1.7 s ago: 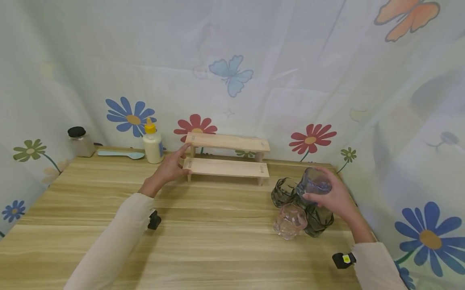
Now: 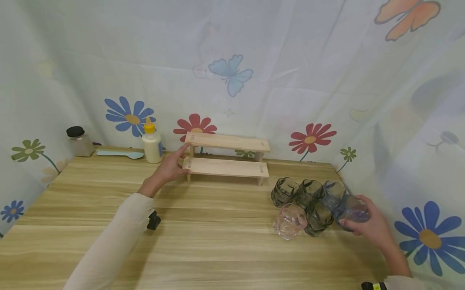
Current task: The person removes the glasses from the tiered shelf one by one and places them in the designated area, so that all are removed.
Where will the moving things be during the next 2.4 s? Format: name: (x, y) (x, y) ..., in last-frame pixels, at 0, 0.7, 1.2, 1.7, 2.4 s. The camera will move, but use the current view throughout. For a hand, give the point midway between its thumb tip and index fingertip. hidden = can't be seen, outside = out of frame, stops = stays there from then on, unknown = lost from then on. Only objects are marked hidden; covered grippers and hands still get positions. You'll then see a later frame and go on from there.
blue faceted glass: (352, 213) (343, 216) stops
right hand: (341, 206) (332, 211) (331, 211) (340, 206) (324, 176)

